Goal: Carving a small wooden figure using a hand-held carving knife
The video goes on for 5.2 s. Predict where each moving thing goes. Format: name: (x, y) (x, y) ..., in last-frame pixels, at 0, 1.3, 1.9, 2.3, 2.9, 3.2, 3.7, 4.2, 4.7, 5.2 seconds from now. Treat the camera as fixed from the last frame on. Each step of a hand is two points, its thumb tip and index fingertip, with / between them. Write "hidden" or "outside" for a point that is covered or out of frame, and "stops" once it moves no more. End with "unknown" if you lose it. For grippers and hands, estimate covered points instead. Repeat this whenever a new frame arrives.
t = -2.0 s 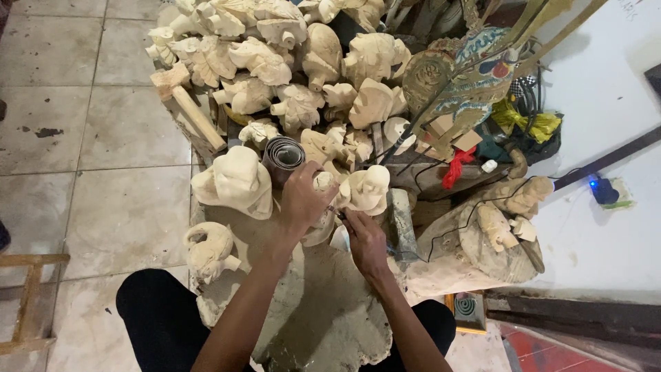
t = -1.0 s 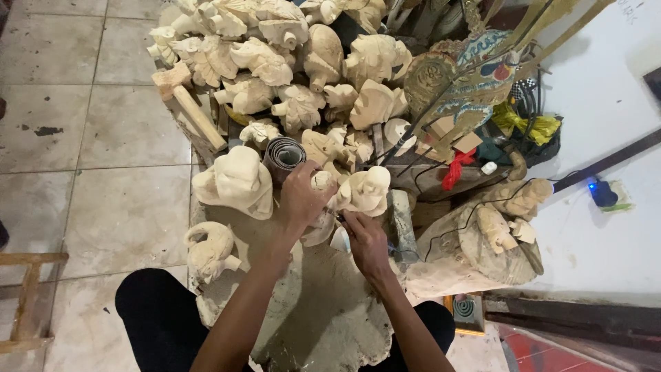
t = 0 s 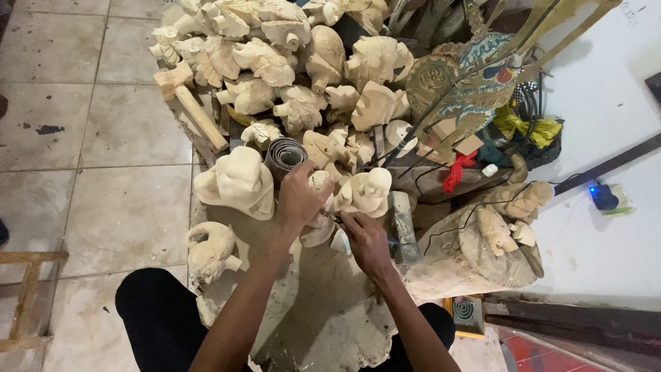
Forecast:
black-handled corded carving tool: (347, 228) (340, 225) (340, 222) (337, 227) (338, 228) (339, 229) (360, 222) (354, 223) (346, 224) (345, 226)
left hand: (333, 181)/(321, 173) (316, 171)/(309, 166) (315, 173)/(308, 167) (314, 174)/(309, 168) (314, 174)/(308, 168) (318, 173)/(311, 168) (334, 180)/(327, 176) (324, 176)/(324, 175) (311, 174)/(317, 173) (309, 171)/(315, 172)
right hand: (338, 223)/(337, 211) (330, 219)/(328, 210) (332, 217)/(331, 209) (331, 218)/(328, 210) (330, 221)/(328, 213) (332, 224)/(329, 215) (355, 220)/(355, 210) (349, 218)/(346, 210) (343, 218)/(339, 212) (340, 221)/(337, 214)

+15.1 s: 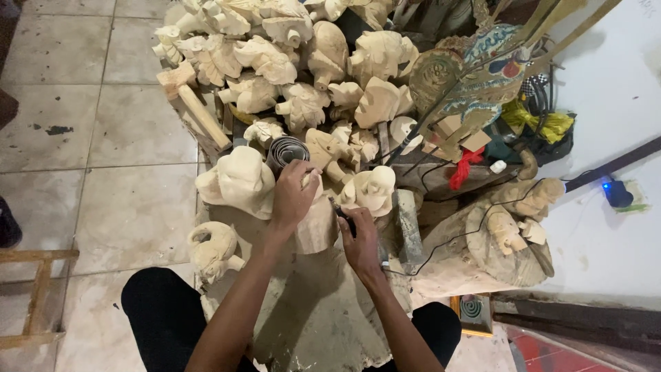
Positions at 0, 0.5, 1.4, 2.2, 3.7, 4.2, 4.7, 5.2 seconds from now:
black-handled corded carving tool: (350, 224) (348, 227) (367, 226) (356, 229) (356, 236) (356, 236) (354, 236) (366, 227)
left hand: (312, 171)/(319, 172) (312, 168)/(319, 171) (340, 180)/(336, 179) stops
right hand: (341, 216)/(341, 210) (340, 218)/(340, 212) (362, 219)/(360, 210) (352, 222)/(348, 214) (348, 228)/(346, 217) (348, 227)/(345, 218) (344, 232)/(343, 221) (361, 222)/(360, 211)

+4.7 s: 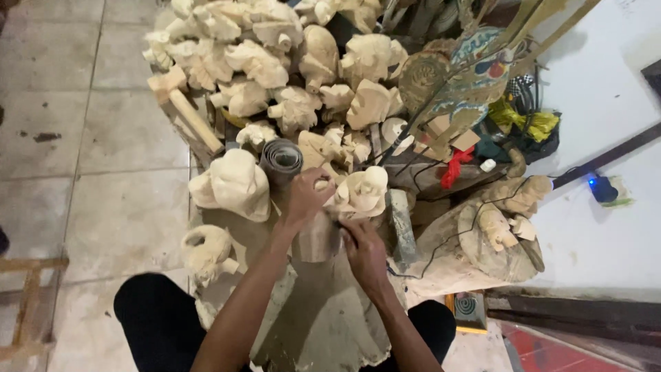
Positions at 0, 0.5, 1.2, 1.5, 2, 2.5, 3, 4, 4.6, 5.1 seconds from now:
black-handled corded carving tool: (350, 236) (362, 226) (355, 233) (358, 229) (370, 222) (363, 231) (365, 224) (371, 221) (361, 234) (349, 230)
right hand: (340, 231)/(339, 221) (357, 222)/(356, 211) (348, 226)/(346, 218) (352, 222)/(349, 214) (363, 220)/(360, 215) (363, 251)/(374, 211) (361, 236)/(362, 213) (368, 246)/(377, 202) (360, 240)/(362, 219) (353, 236)/(348, 211)

